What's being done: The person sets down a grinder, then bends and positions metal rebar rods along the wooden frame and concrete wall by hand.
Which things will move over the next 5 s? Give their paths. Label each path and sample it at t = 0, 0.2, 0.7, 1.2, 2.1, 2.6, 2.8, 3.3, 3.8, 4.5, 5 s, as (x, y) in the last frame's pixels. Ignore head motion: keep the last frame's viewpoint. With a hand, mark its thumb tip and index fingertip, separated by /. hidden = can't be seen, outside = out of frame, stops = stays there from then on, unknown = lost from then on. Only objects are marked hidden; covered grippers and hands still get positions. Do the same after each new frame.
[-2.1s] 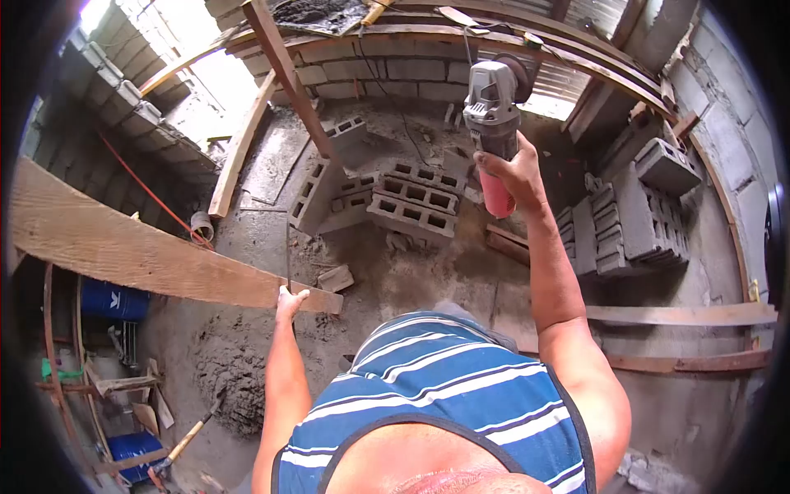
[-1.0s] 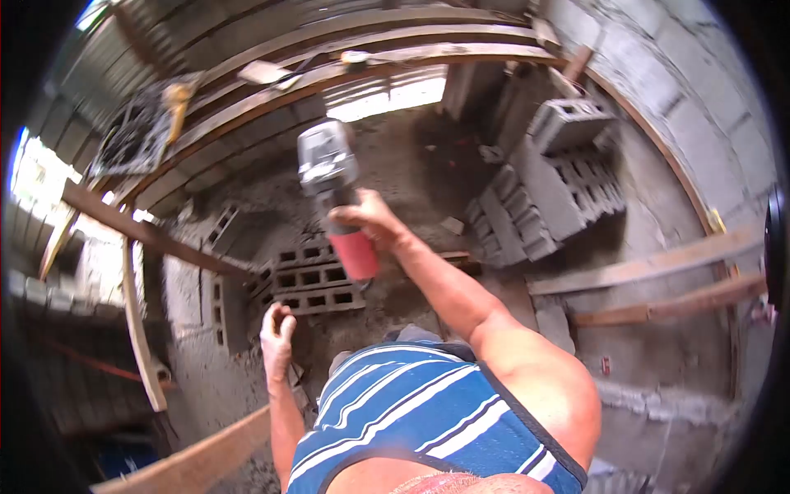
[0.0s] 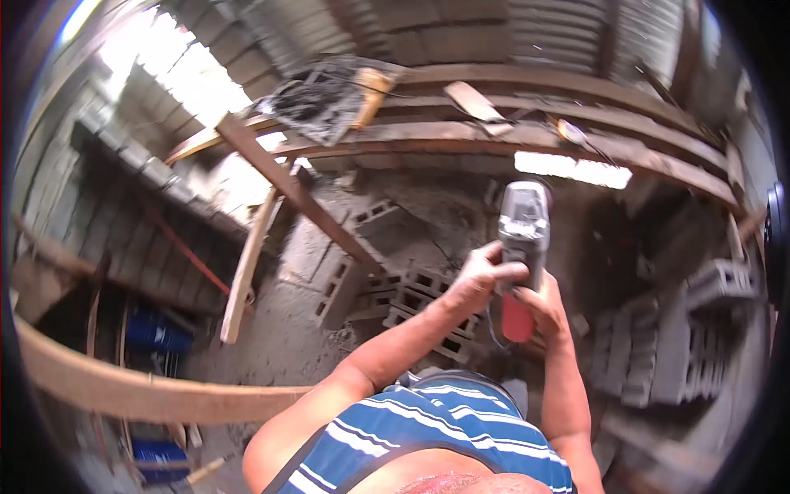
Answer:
gray and red angle grinder: (521, 253) (547, 237) (641, 248) (713, 321) (705, 354) (705, 352) (705, 353) (705, 353) (705, 355) (697, 357) (695, 357)
left hand: (523, 266)/(525, 249) (550, 255)/(544, 231) (600, 269)/(608, 243) (511, 314)/(505, 297) (438, 358)/(418, 350) (442, 374)/(427, 372) (442, 368)/(428, 364) (441, 391)/(425, 387) (438, 386)/(422, 382) (437, 410)/(424, 410) (436, 404)/(423, 401)
right hand: (517, 289)/(513, 265) (540, 275)/(530, 254) (615, 277)/(609, 255) (714, 327)/(701, 320) (701, 339)/(701, 350) (700, 337)/(699, 351) (698, 337)/(698, 352) (698, 338)/(699, 354) (696, 345)/(696, 353) (686, 344)/(687, 353) (683, 336)/(684, 345)

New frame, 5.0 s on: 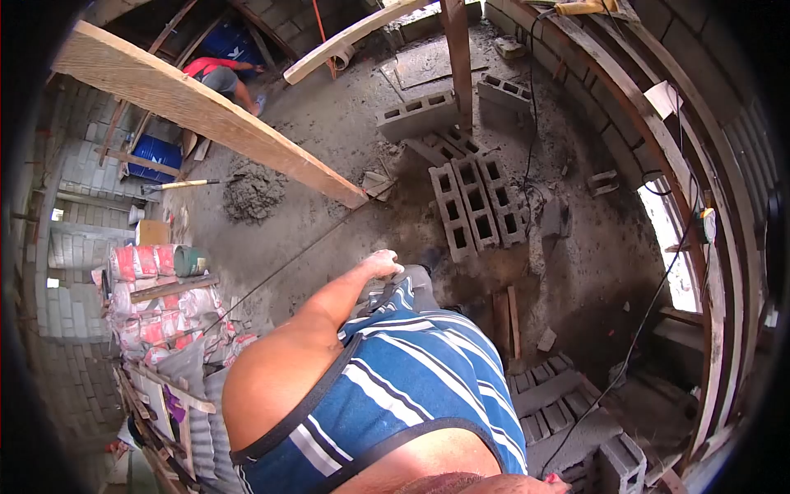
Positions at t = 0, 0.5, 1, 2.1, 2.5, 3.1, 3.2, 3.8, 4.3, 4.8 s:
short pale wooden board: (664, 99) (664, 99) (664, 99) (664, 99) (664, 99) (664, 99) (664, 103) (663, 95) (612, 187) hidden
left hand: (401, 269)/(394, 257) (411, 275)/(415, 264) (385, 266)/(382, 264) (347, 207)/(348, 212) (356, 26)/(361, 26) outside outside outside outside outside
right hand: (572, 457)/(564, 463) (567, 462)/(559, 467) (461, 324)/(465, 322) (498, 192)/(509, 193) (678, 103)/(688, 129) (669, 113)/(674, 115) (668, 112)/(673, 113) (684, 112)/(683, 118) (644, 225)/(637, 227) (706, 208)/(723, 215)

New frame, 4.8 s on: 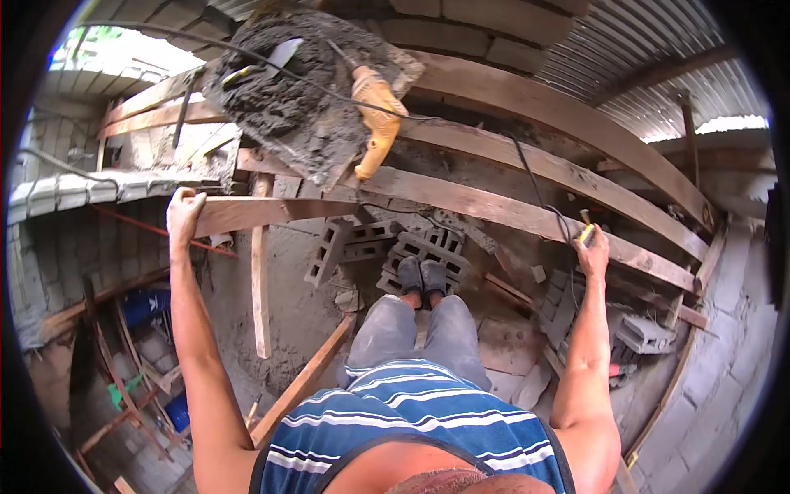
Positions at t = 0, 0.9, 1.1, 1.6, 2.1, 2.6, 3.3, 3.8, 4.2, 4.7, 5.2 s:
yellow tape measure: (588, 235) (339, 118) stops
left hand: (202, 193)/(195, 189) (203, 192)/(196, 191) (203, 190)/(195, 191) (203, 191)/(194, 192) (200, 195)/(190, 194) (202, 200)/(191, 189) (204, 198)/(193, 191) (199, 198)/(190, 190) (198, 197)/(185, 187) (189, 186)/(181, 195) unknown
right hand: (578, 238)/(597, 220) (335, 174)/(347, 147) (413, 300)/(420, 295) (438, 348)/(444, 342) (444, 349)/(454, 346) (430, 346)/(444, 347) (437, 367)/(450, 372) (409, 294)/(429, 277) outside unknown

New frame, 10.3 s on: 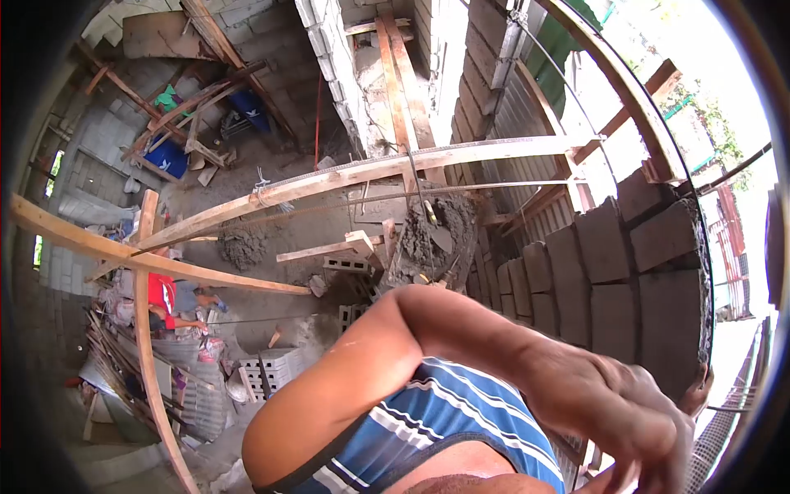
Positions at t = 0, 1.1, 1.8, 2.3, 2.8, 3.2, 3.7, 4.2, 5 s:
long steel rebar rod: (253, 320) (253, 320) (237, 308) (237, 313) (430, 367) (576, 317) (509, 287) (659, 335) (700, 397)
left hand: (646, 438)/(658, 484) (432, 326)/(426, 324) (290, 306)/(259, 304) (279, 267)/(270, 271) (431, 335)/(410, 321) (570, 335)/(563, 290) (422, 320)/(411, 317) (460, 346)/(448, 341) (465, 354)/(447, 357)
right hand: (705, 366)/(711, 363) (706, 370)/(715, 361) (702, 363)/(714, 354) (708, 375)/(722, 367) (462, 361)/(455, 313) (458, 318)/(445, 292) (514, 286)/(497, 317) (733, 337)/(698, 362) unknown

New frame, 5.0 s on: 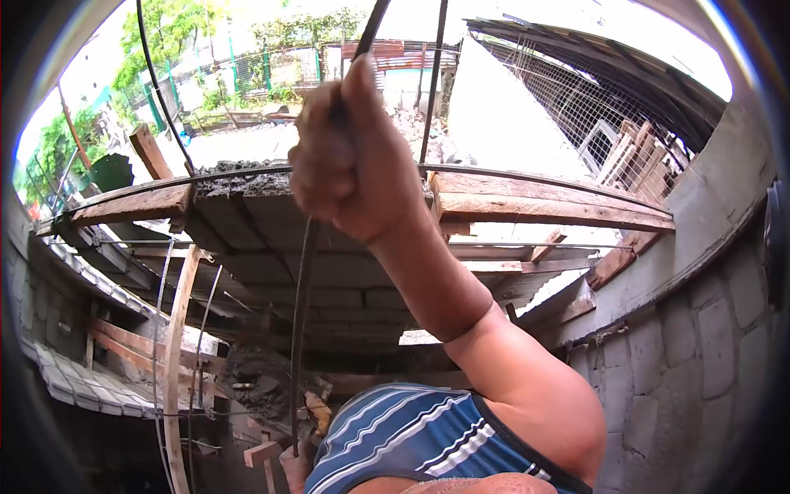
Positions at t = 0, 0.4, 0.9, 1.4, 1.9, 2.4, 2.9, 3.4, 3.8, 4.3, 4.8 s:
long steel rebar rod: (311, 235) (305, 240) (321, 231) (303, 225) (295, 225) (326, 197) (289, 207) (346, 187) (373, 147) (295, 166) (231, 218)
left hand: (303, 438)/(308, 449) (305, 452)/(305, 462) (304, 428)/(308, 440) (299, 347)/(302, 343) (299, 242)/(301, 259) (278, 400)/(284, 409) (232, 318)/(234, 335) (290, 225)/(289, 221) (322, 155)/(320, 161) (340, 122)/(336, 121) (389, 125)/(383, 127)
right hand: (372, 65)/(310, 120) (307, 201)/(284, 242) (347, 121)/(327, 141) (329, 258)/(325, 253) (274, 337)/(267, 345) (290, 224)/(290, 255) (475, 277)/(449, 262) (558, 179)/(560, 172) (555, 179)/(554, 176) (527, 145)/(531, 135) (432, 121)/(421, 105)

